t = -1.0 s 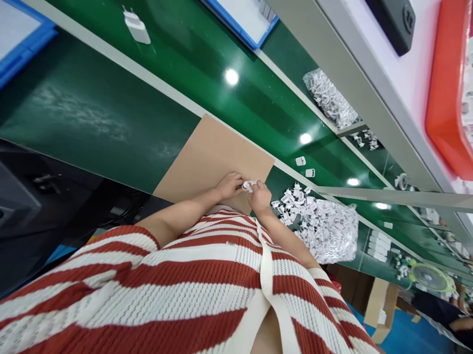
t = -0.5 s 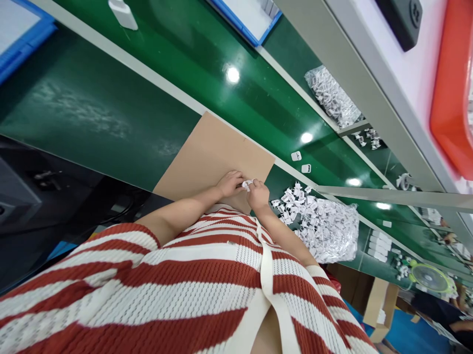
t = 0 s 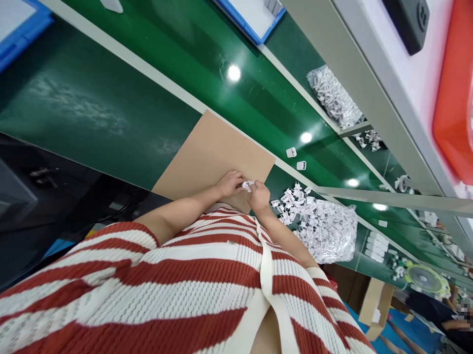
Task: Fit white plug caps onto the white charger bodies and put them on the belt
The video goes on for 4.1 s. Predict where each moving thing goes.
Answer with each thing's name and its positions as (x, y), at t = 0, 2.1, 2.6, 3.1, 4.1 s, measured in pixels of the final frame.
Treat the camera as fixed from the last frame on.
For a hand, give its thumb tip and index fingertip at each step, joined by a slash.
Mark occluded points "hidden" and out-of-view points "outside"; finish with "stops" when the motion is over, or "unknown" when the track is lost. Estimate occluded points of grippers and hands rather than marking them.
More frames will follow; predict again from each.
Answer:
white charger body: (246, 185) hidden (227, 92) stops
white plug cap: (251, 184) hidden (228, 87) stops
white charger body: (291, 152) hidden (302, 200) (251, 196) (251, 189)
white plug cap: hidden (274, 210) (274, 203) (265, 196) (248, 183)
right hand: (251, 190)/(249, 188) (271, 211)/(275, 203) (268, 203)/(268, 201) unknown

